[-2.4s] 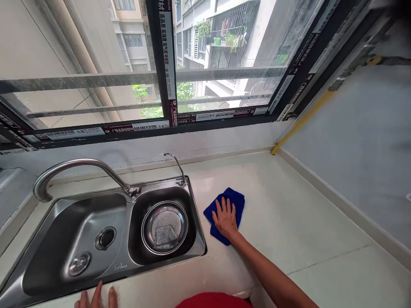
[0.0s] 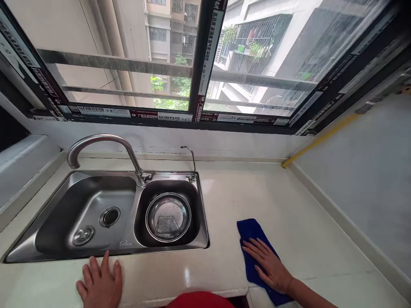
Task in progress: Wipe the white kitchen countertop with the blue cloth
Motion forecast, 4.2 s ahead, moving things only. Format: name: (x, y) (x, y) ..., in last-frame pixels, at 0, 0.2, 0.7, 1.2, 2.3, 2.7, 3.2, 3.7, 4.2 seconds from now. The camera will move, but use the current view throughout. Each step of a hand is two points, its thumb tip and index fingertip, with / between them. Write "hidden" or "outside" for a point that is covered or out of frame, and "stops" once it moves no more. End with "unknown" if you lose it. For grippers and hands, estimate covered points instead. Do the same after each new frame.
blue cloth: (262, 258) (257, 244) (227, 193) (211, 185) (277, 277) (242, 254) (211, 255) (251, 264) (204, 265)
right hand: (256, 265)/(243, 249) (251, 251)/(240, 235) (220, 194)/(216, 184) (203, 187)/(200, 178) (267, 269)/(274, 254) (235, 252)/(242, 238) (206, 254)/(211, 237) (247, 261)/(251, 246) (194, 276)/(199, 253)

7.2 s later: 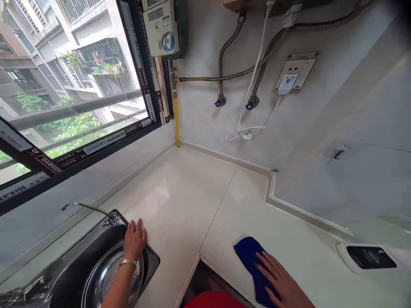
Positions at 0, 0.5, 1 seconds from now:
blue cloth: (256, 268) (243, 243) (217, 207)
left hand: (143, 229)/(140, 220) (144, 211)/(136, 210) (144, 212)/(136, 211)
right hand: (265, 285)/(252, 265) (243, 258)/(239, 238) (216, 213)/(214, 199)

